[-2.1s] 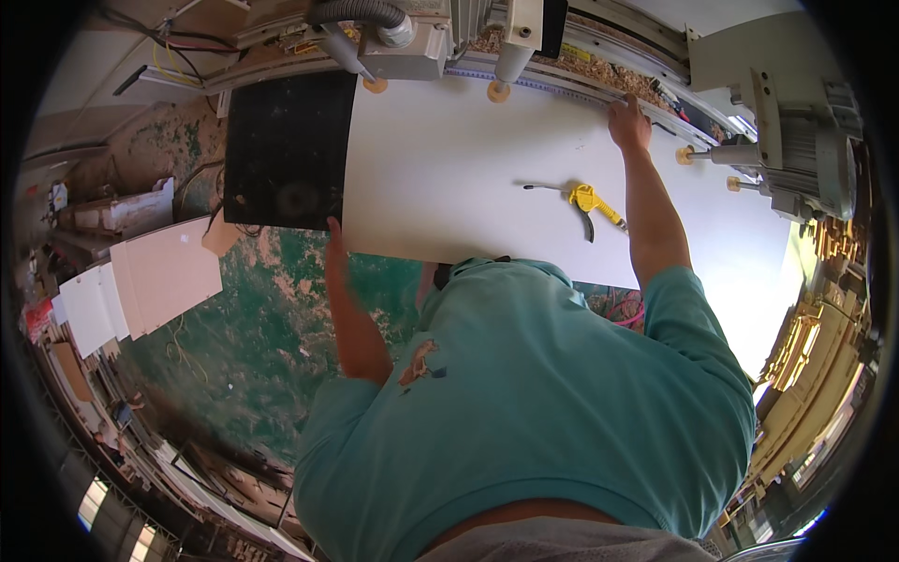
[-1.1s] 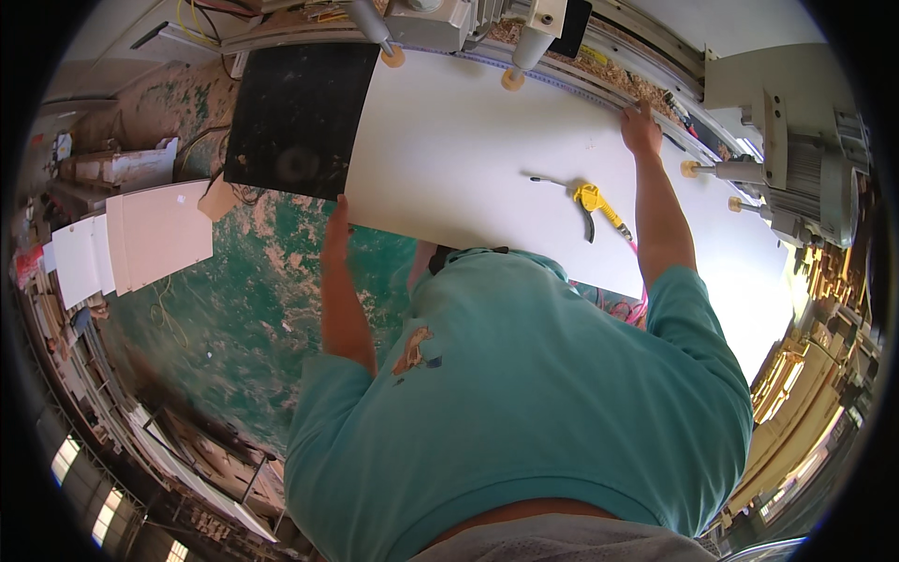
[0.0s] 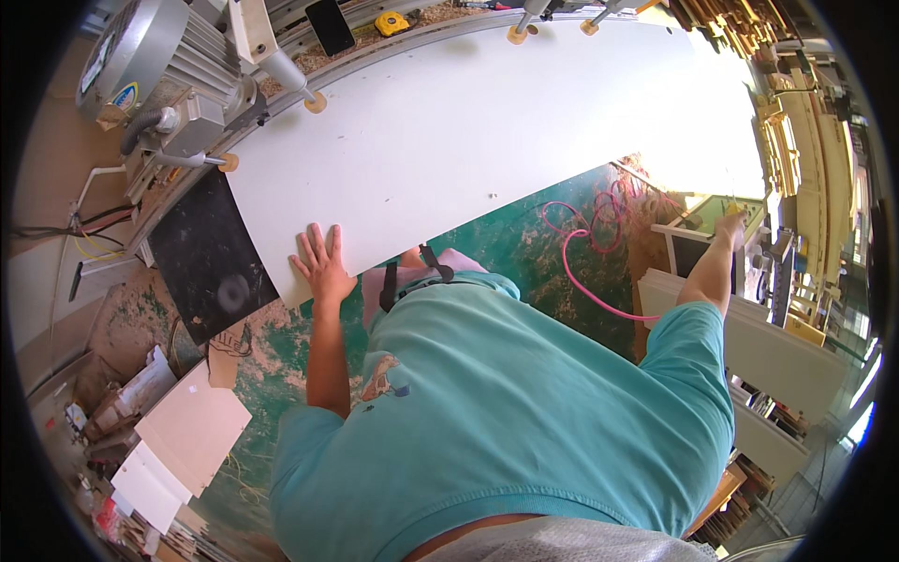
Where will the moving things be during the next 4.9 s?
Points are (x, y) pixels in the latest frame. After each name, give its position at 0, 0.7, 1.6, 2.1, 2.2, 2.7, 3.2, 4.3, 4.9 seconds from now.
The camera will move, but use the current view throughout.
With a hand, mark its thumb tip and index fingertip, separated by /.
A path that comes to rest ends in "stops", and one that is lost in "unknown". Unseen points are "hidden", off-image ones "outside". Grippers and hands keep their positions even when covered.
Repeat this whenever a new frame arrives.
long white panel: (457, 129) (457, 129) (457, 129) (457, 129) (457, 129) (433, 119) (394, 188) (450, 76) (333, 82)
yellow air blow gun with pink hose: (733, 211) (589, 257) (635, 299) (666, 320) (630, 290) (439, 206) (515, 218) (783, 256) (465, 199)
left hand: (346, 271)/(336, 223) (341, 281)/(334, 215) (296, 103)/(232, 88) (365, 294)/(362, 290) (309, 300)/(318, 300) (296, 270)/(302, 268) (227, 352)/(230, 345) (286, 161)/(298, 121) (302, 71)/(293, 57)
right hand: (719, 216)/(739, 212) (571, 264)/(567, 254) (625, 299)/(623, 304) (655, 315)/(654, 319) (620, 294)/(620, 295) (431, 229)/(450, 220) (501, 237)/(513, 223) (767, 247)/(761, 249) (455, 220)/(465, 220)

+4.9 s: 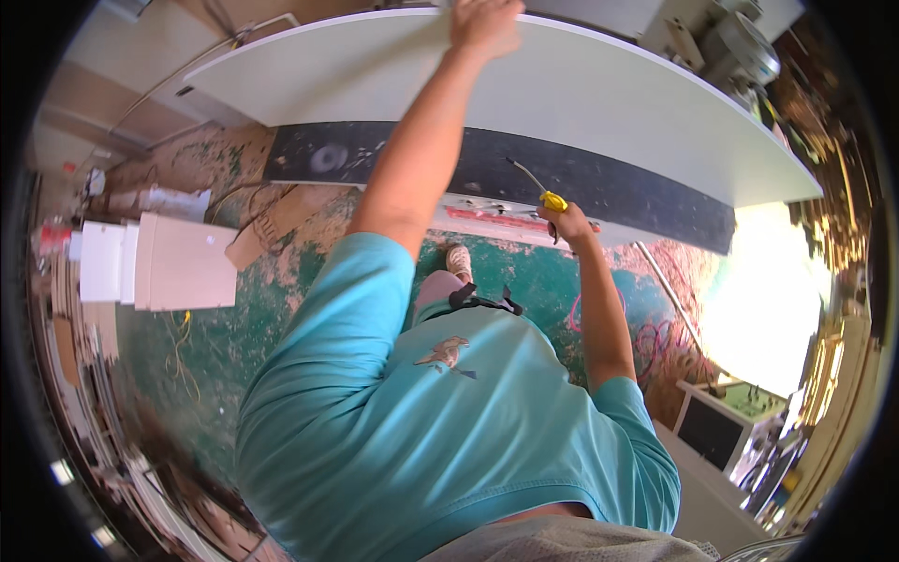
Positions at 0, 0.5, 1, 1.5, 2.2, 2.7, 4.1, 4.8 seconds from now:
long white panel: (506, 77) (532, 85) (630, 215) (570, 219) (554, 215) (613, 293) (540, 199) (531, 195)
yellow air blow gun with pink hose: (553, 202) (576, 251) (754, 430) (686, 274) (684, 156) (776, 376) (779, 324) (651, 311)
left hand: (510, 24)/(510, 16) (393, 20)/(379, 20) (403, 197)/(420, 180) (426, 260)/(438, 248) (436, 280)/(445, 266) (476, 287)/(488, 269) (446, 237)/(450, 233) (442, 244)/(446, 237)
right hand: (538, 209)/(544, 220) (557, 252)/(562, 249) (746, 424)/(741, 434) (678, 281)/(687, 278) (685, 174)/(695, 163) (779, 349)/(789, 344) (774, 317)/(768, 322) (647, 319)/(644, 313)

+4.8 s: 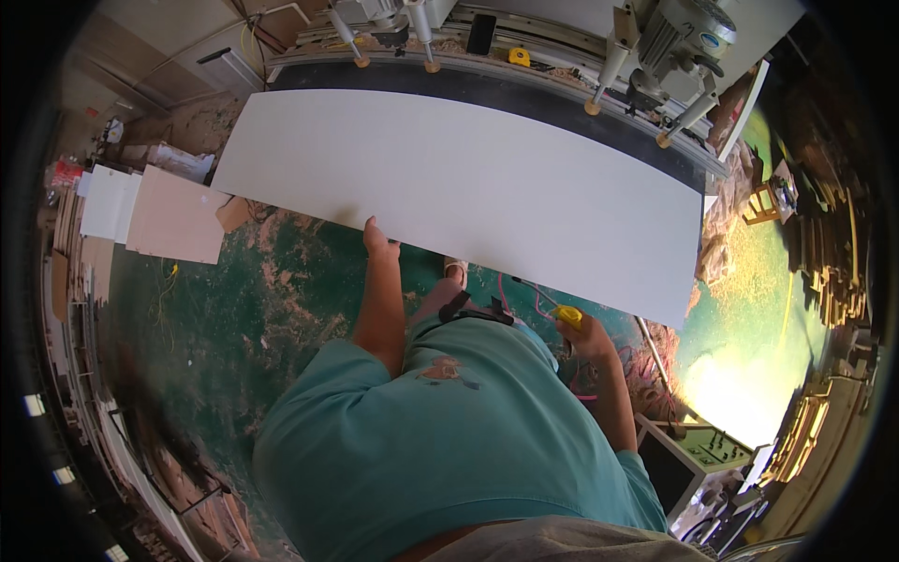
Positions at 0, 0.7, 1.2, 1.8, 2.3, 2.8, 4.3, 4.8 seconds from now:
long white panel: (471, 183) (510, 185) (502, 191) (515, 198) stops
yellow air blow gun with pink hose: (567, 316) (693, 390) (727, 383) (488, 229) (500, 215) (695, 522) (683, 363) (679, 358)
left hand: (371, 216)/(380, 212) (381, 205)/(392, 200) (378, 214)/(385, 210) (365, 171)/(367, 174) (342, 73)/(340, 67) (355, 33)/(356, 29) (559, 198)/(557, 194) (555, 184)/(551, 184)
right hand: (558, 322)/(561, 318) (711, 395)/(685, 380) (729, 368)/(725, 388) (473, 225)/(495, 232) (484, 216)/(496, 226) (725, 491)/(729, 513) (678, 369)/(683, 370) (672, 363)/(679, 365)

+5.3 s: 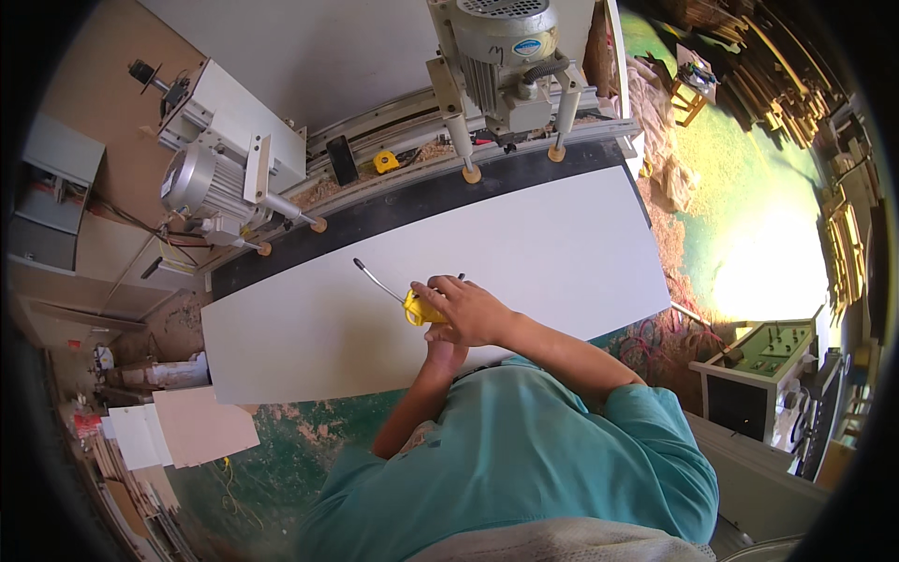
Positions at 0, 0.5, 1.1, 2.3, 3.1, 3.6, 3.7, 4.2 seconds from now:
yellow air blow gun with pink hose: (420, 308) (349, 348) (401, 297) (484, 403) (441, 409) (370, 393) (355, 390) (286, 428)
small white tube: hidden hidden (414, 280) (462, 379) (417, 384) (350, 362) (337, 360) (269, 405)
small metal scraper blade: hidden hidden hidden (675, 329) (630, 304) (489, 348) (423, 369) (376, 374)
left hand: (441, 305)/(448, 305) (358, 347)/(367, 348) (411, 287)/(433, 282) (470, 386)/(485, 393) (429, 392)/(442, 397) (360, 372)/(365, 381) (345, 372)/(351, 380) (275, 412)/(282, 415)
right hand: (440, 321)/(426, 289) (529, 45)/(524, 18) (478, 36)/(477, 21) (675, 339)/(674, 337) (651, 305)/(649, 302) (491, 367)/(493, 366) (442, 380)/(444, 380) (383, 388)/(385, 389)

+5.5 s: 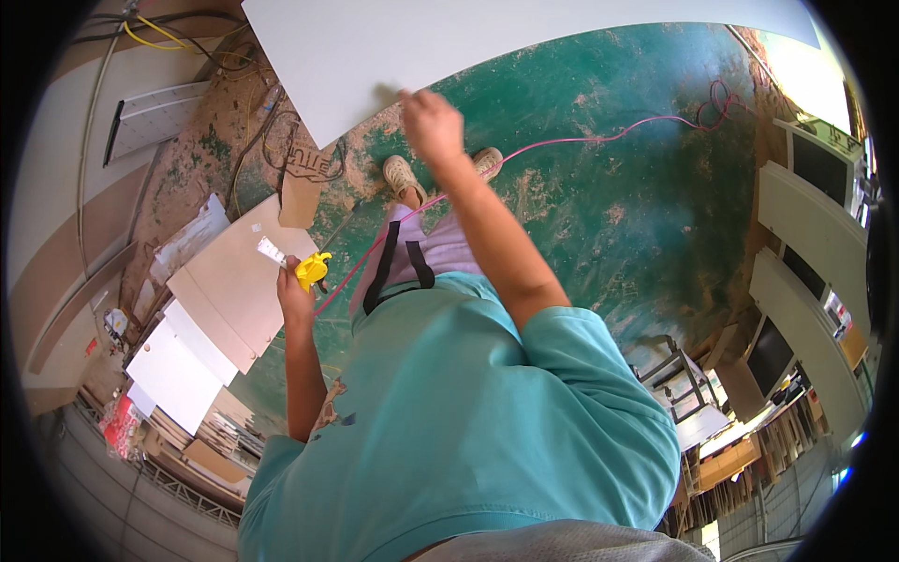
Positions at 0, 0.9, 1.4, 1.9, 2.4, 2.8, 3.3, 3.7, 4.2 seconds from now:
yellow air blow gun with pink hose: (312, 270) (261, 298) (264, 259) (282, 277) (284, 270) (269, 275) (280, 268) (280, 281) (273, 267)
small white tube: (272, 251) (233, 288) (238, 257) (252, 280) (257, 269) (239, 266) (251, 261) (251, 274) (244, 260)
small metal scraper blade: (398, 91) (341, 114) (375, 8) hidden hidden hidden (430, 1) hidden hidden
left hand: (284, 257)/(300, 260) (243, 288)/(255, 287) (245, 257)/(258, 256) (263, 276)/(276, 274) (268, 268)/(280, 266) (252, 269)/(262, 269) (261, 263)/(274, 263) (265, 277)/(278, 274) (255, 263)/(269, 262)
right hand: (419, 100)/(412, 90) (347, 126)/(346, 127) (387, 17)/(389, 14) (239, 38)/(244, 37) (383, 181)/(388, 179) outside (431, 8)/(432, 5) (280, 11)/(286, 10) outside

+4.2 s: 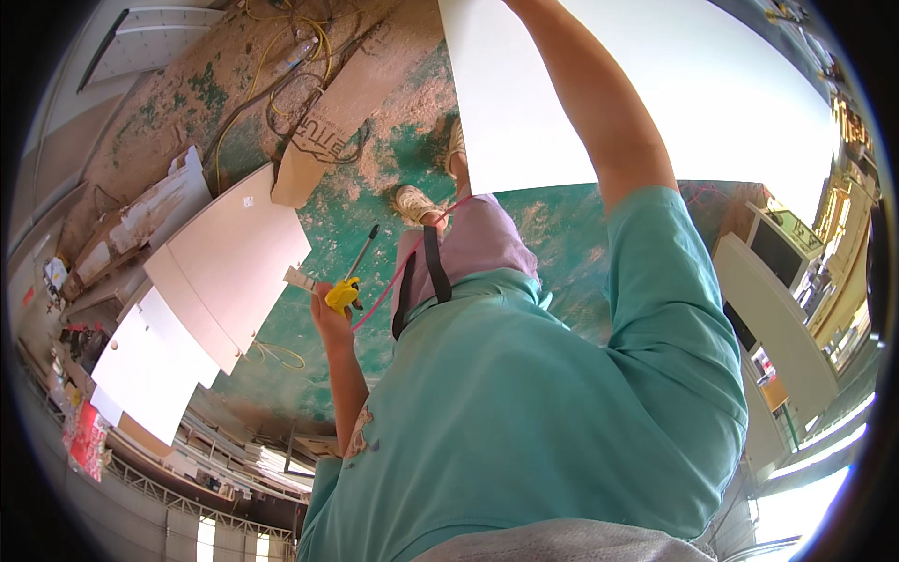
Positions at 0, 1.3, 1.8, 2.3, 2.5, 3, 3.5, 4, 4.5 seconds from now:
yellow air blow gun with pink hose: (343, 294) (371, 301) (371, 295) (368, 296) (370, 297) (373, 296) (365, 297) stops
small white tube: (301, 281) (329, 288) stops
small metal scraper blade: hidden hidden outside outside (435, 2) (441, 23) (439, 20) hidden hidden
left hand: (319, 287)/(335, 287) (344, 290)/(361, 293) stops
right hand: outside outside outside outside outside (454, 24)/(451, 20) (453, 28)/(451, 25) (455, 34)/(451, 30) (468, 85)/(461, 82)

